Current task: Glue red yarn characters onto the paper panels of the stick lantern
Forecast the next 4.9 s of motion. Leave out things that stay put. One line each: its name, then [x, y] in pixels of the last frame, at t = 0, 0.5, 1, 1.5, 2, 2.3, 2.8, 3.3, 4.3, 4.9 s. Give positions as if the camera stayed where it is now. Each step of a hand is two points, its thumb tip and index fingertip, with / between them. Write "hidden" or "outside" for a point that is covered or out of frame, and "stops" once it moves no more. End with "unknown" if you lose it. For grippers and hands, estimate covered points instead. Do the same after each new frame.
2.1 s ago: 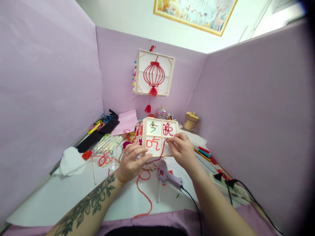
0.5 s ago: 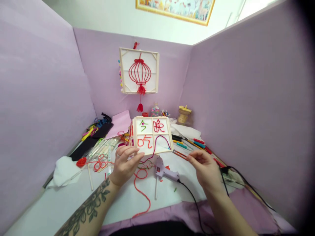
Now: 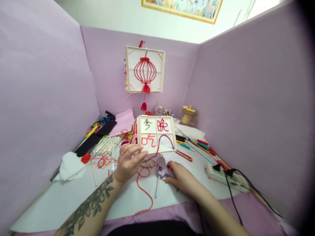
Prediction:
lilac hot glue gun: [164, 170] [205, 158] [179, 149] [177, 148] [176, 147] [176, 147] [177, 148] [178, 149] [182, 152] [185, 153]
right hand: [167, 180]/[167, 169] [212, 168]/[194, 164] [172, 154]/[173, 159] [170, 152]/[173, 161] [169, 152]/[174, 160] [170, 152]/[174, 160] [170, 153]/[174, 159] [172, 154]/[175, 159] [176, 156]/[179, 163] [179, 158]/[183, 166]

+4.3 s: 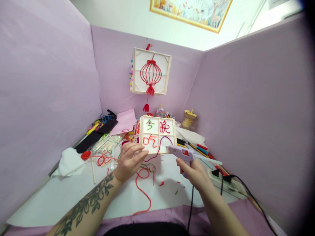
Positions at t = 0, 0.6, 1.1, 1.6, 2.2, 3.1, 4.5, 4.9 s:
lilac hot glue gun: [183, 154] [185, 156] [188, 157] [190, 157] [190, 157] [191, 152] [170, 174] [170, 174]
dark red yarn strand: [160, 146] [160, 146] [160, 146] [160, 146] [160, 146] [160, 146] [172, 155] [175, 143]
right hand: [177, 158]/[179, 165] [179, 160]/[182, 169] [182, 161]/[186, 170] [183, 162]/[188, 171] [184, 163]/[191, 170] [195, 163]/[192, 158] [183, 166]/[172, 164] [188, 147]/[182, 147]

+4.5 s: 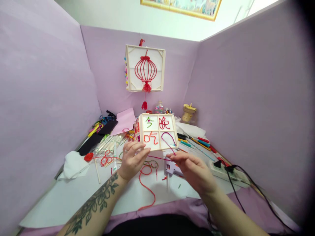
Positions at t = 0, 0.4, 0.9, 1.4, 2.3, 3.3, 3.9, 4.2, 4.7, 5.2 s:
dark red yarn strand: [171, 150] [174, 138] [168, 150] [164, 143] [166, 145] stops
right hand: [183, 160]/[173, 159] [187, 141]/[181, 142] [177, 149]/[179, 153] [166, 141]/[165, 143] [169, 141]/[164, 141] [168, 137]/[163, 137] [169, 135]/[164, 135] [172, 138]/[168, 138] [168, 144]/[164, 144] [171, 143]/[166, 143]

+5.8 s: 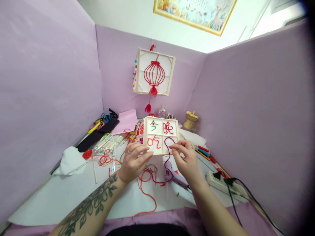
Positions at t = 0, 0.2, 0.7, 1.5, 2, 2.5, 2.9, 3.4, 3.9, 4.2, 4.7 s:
dark red yarn strand: [169, 150] [169, 150] [170, 150] [171, 150] [176, 152] stops
right hand: [174, 149]/[169, 148] [173, 150]/[168, 150] [174, 150]/[170, 150] [176, 151]/[172, 151] [180, 151]/[176, 151] [183, 151]/[178, 152] [182, 152]/[177, 152] [186, 151]/[181, 152] [184, 151]/[179, 152] [183, 153]/[178, 154] [181, 152]/[178, 153]

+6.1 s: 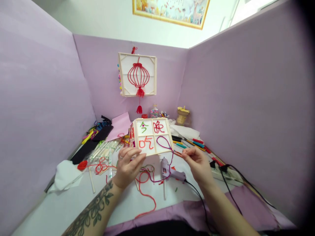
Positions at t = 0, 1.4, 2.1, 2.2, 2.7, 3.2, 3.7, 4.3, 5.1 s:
dark red yarn strand: [172, 150] [163, 146] [164, 148] [163, 148] [163, 148] [160, 144] [163, 147] [169, 150] [170, 151]
right hand: [182, 153]/[187, 157] [167, 156]/[161, 142] [171, 150]/[167, 150] [168, 151]/[165, 149] [166, 151]/[164, 147] [164, 152]/[162, 147] [169, 154]/[165, 151] [172, 150]/[170, 149] [177, 151]/[179, 147]

